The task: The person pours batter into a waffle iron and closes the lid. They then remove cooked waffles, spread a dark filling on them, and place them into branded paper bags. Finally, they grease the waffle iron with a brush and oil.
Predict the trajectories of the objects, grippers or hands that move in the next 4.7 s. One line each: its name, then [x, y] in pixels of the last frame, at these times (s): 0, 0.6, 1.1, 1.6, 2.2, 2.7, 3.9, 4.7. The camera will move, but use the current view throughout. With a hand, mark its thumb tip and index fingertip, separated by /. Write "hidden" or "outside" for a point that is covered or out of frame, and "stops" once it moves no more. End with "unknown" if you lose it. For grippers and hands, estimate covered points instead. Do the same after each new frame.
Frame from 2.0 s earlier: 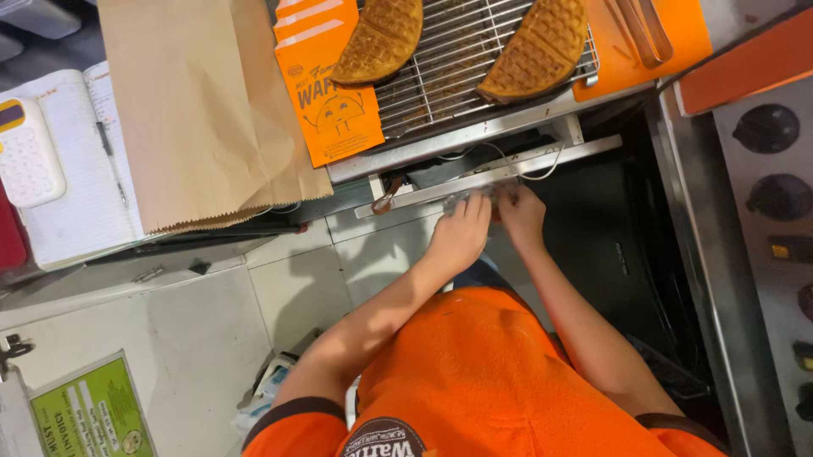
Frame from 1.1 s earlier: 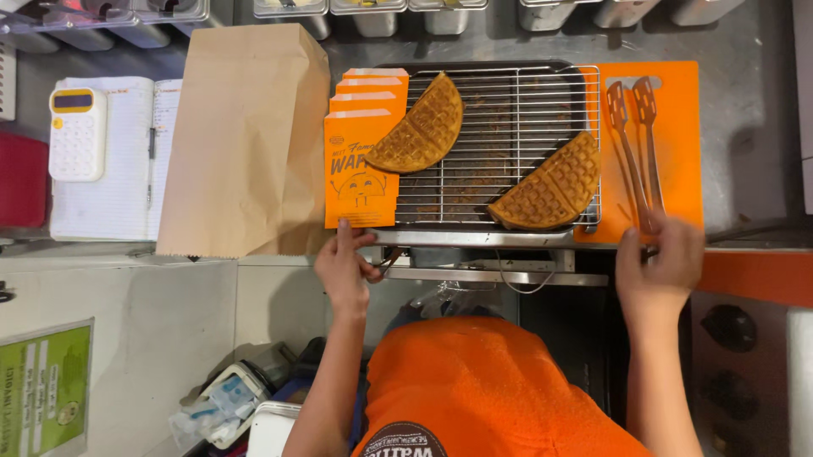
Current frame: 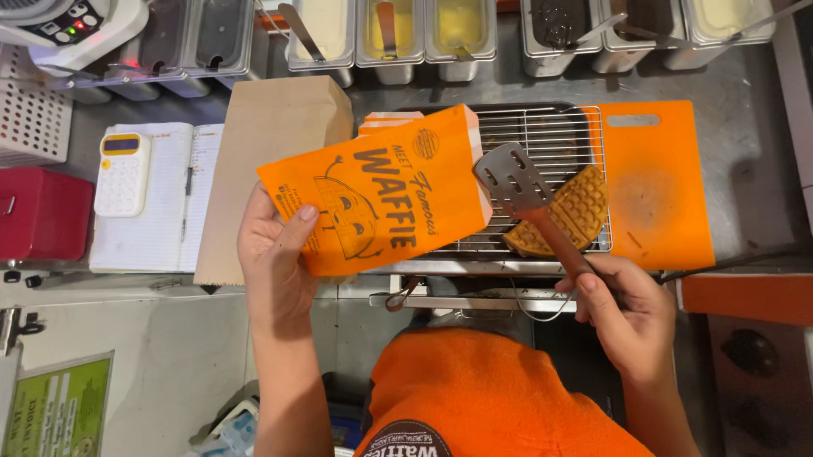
metal tongs: [544, 222] [490, 270] [460, 321] [487, 376] [545, 304] [494, 222] [538, 271] [541, 276]
folded half-moon waffle: [569, 213] [569, 213] [569, 213] [569, 213] [569, 213] [431, 180] [493, 253] [494, 246]
orange branded waffle sleeve: [379, 193] [348, 234] [360, 272] [413, 289] [305, 249] [295, 258] [412, 176] [432, 230]
left hand: [312, 208]/[298, 167] [290, 222]/[303, 187] [307, 246]/[325, 227] [361, 357]/[378, 213] [272, 238]/[241, 192] [267, 246]/[243, 200] [319, 165]/[330, 98] [440, 209]/[437, 199]
right hand: [587, 280]/[576, 263] [537, 320]/[521, 310] [493, 342]/[486, 329] [491, 351]/[468, 354] [556, 349]/[548, 349] [512, 262]/[522, 255] [576, 298]/[562, 291] [573, 299]/[576, 277]

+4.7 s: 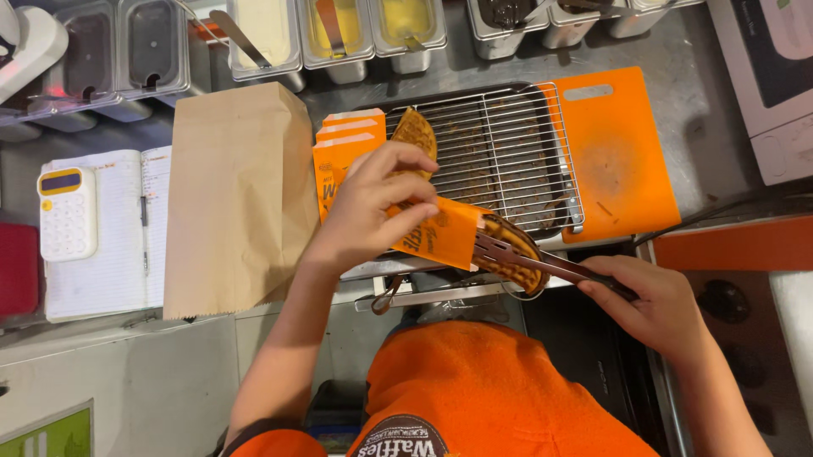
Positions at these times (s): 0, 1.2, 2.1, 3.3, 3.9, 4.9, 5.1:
metal tongs: [549, 264] [470, 335] [255, 272] [462, 184] [451, 174] [495, 186] [498, 188]
folded half-moon waffle: [414, 135] [414, 135] [414, 135] [414, 135] [375, 131] [435, 141] [446, 141]
orange branded waffle sleeve: [432, 228] [403, 295] hidden hidden hidden hidden hidden
orange branded waffle sleeve: [338, 173] [338, 173] [338, 173] [338, 173] [338, 173] [324, 166] [321, 167]
brown paper bag: [239, 201] [224, 205] [133, 186] [231, 166] stops
left hand: [441, 210]/[436, 199] [241, 260]/[228, 252] [146, 250]/[129, 246] [351, 260]/[355, 252] [354, 248]/[359, 244] [323, 236]/[337, 237] [322, 234]/[334, 235]
right hand: [583, 284]/[584, 261] [487, 343]/[477, 336] [241, 242]/[240, 255] [490, 200]/[486, 213] [482, 188]/[480, 200] [527, 208]/[534, 197] [528, 217]/[534, 206]

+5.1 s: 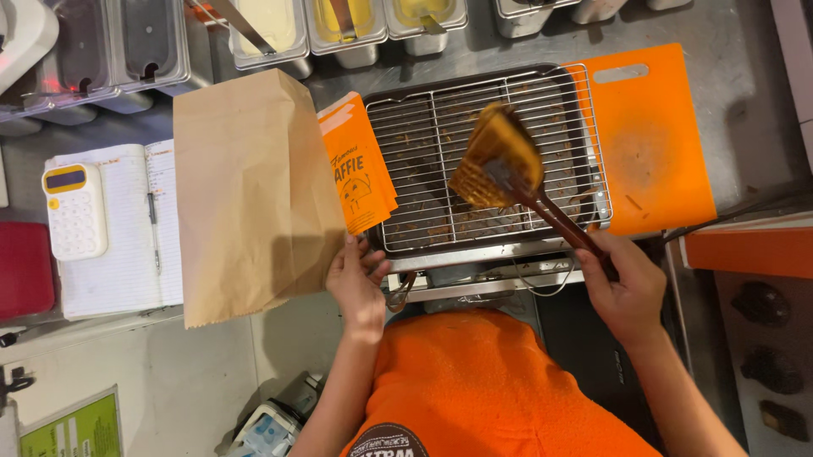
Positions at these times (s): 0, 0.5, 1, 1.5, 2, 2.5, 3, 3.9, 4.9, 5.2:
metal tongs: [549, 213] [564, 207] [562, 200] [551, 206] [556, 179] [554, 187] [551, 192] [518, 223] [518, 287] [522, 344]
folded half-moon waffle: [498, 159] [519, 146] [524, 146] [516, 153] [525, 125] [541, 128] [540, 135] [532, 150] hidden hidden
orange branded waffle sleeve: [357, 175] [363, 161] [376, 162] [377, 146] [388, 144] [420, 140] [429, 155] [453, 160] [465, 237] [460, 278]
pair of orange waffle sleeves: [339, 112] [339, 112] [342, 99] [339, 103] [351, 99] [374, 122] stops
left hand: [349, 240]/[361, 242] [354, 229]/[347, 217] [355, 218]/[352, 221] [377, 194]/[369, 188] [389, 169]/[377, 120] [437, 110]/[404, 124] [454, 146]/[431, 144] [501, 153]/[498, 144] [472, 205]/[468, 179] [418, 293]/[416, 237]
right hand: [581, 249]/[588, 238] [596, 234]/[574, 247] [590, 237]/[571, 248] [579, 240]/[567, 251] [576, 214]/[567, 214] [567, 231]/[559, 226] [560, 236]/[556, 229] [528, 265]/[521, 259] [534, 301]/[530, 296] [539, 362]/[529, 346]

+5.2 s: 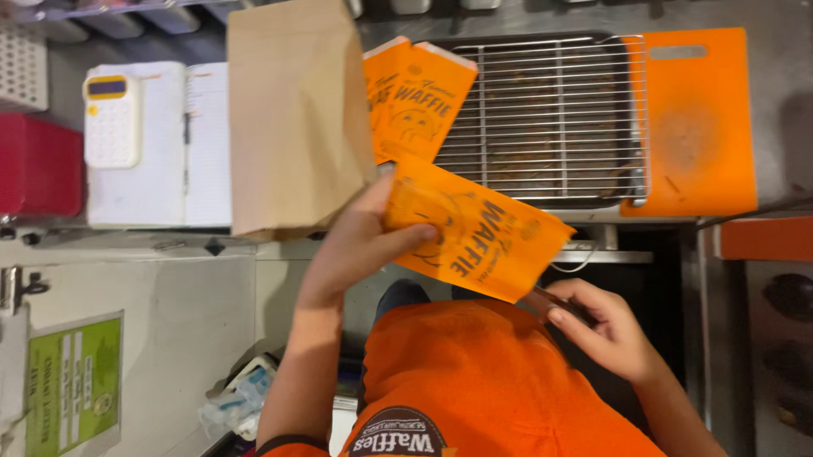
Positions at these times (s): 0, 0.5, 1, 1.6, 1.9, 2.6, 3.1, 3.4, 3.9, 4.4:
metal tongs: [537, 296] [470, 373] [423, 308] hidden hidden [462, 263] [569, 122] [571, 110] [653, 105] [653, 105]
orange branded waffle sleeve: [473, 231] [387, 328] [365, 252] hidden hidden hidden hidden hidden hidden hidden
pair of orange waffle sleeves: [413, 104] [413, 104] [413, 104] [413, 104] [413, 104] [413, 104] [402, 138] [417, 112] [438, 123] [408, 126]
brown paper bag: [296, 121] [293, 181] [295, 152] [242, 145] [238, 149] [264, 145] [278, 141] stops
left hand: [428, 228]/[425, 174] [271, 287]/[256, 267] [235, 204]/[227, 190] [232, 223]/[226, 216] [226, 232]/[221, 226] [173, 205]/[161, 191] [385, 192]/[356, 176] [403, 133]/[353, 128] [391, 127]/[387, 112] [363, 89]/[381, 81]
right hand: [555, 314]/[544, 300] [452, 415]/[446, 406] [384, 345]/[375, 344] [273, 216]/[272, 225] [259, 225]/[260, 230] [483, 300]/[474, 284] [569, 170]/[588, 152] [567, 152]/[605, 109] [583, 136]/[604, 95] [474, 68]/[510, 3]

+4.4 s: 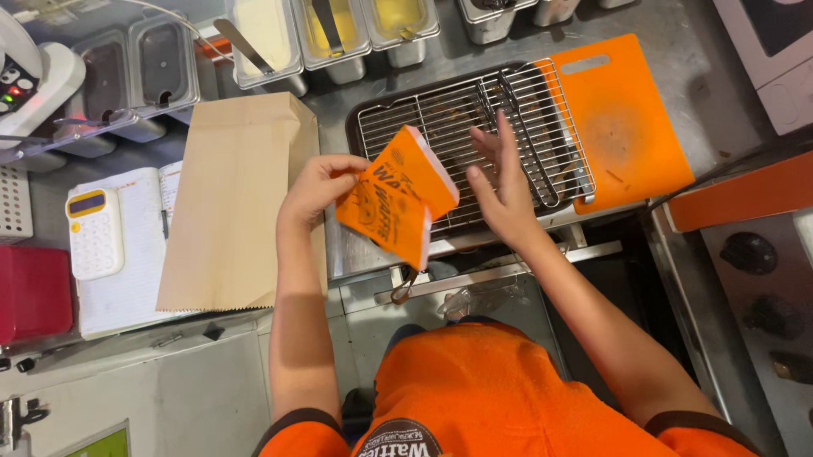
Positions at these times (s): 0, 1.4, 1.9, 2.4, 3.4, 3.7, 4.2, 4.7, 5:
pair of orange waffle sleeves: [399, 197] [447, 226] [473, 187] stops
left hand: [354, 181]/[371, 170] [496, 301]/[502, 264] outside outside outside outside outside unknown
right hand: [469, 170]/[499, 111] [585, 375]/[601, 368] outside outside outside outside outside outside outside

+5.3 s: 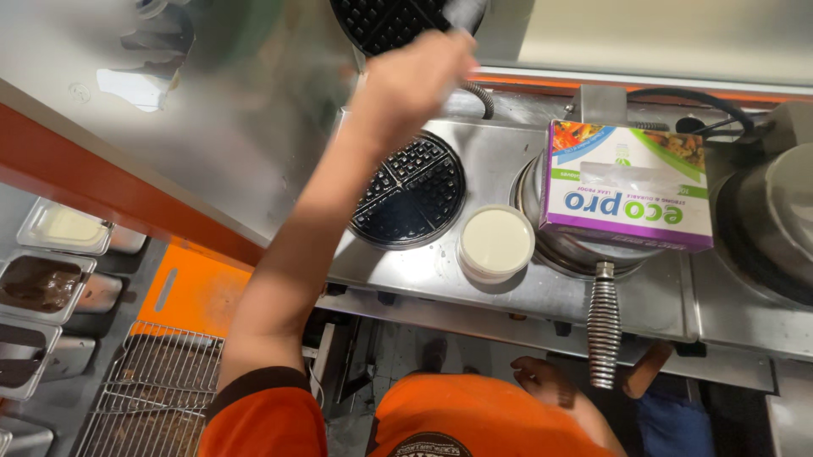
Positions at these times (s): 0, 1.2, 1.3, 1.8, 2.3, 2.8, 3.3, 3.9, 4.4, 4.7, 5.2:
clear plastic basting brush: [462, 23] [352, 51] [368, 58] [351, 139] [378, 148] [398, 191] [350, 169] [359, 184] [352, 175] [352, 155] [350, 145]
left hand: [446, 50]/[446, 33] [376, 90]/[368, 70] [377, 85]/[368, 65] [371, 138]/[356, 133] [396, 146]/[381, 153] [403, 189]/[389, 190] [361, 180]/[356, 177] [358, 199]/[373, 194] [349, 184]/[361, 173] [350, 155]/[345, 145] [366, 153]/[356, 156]

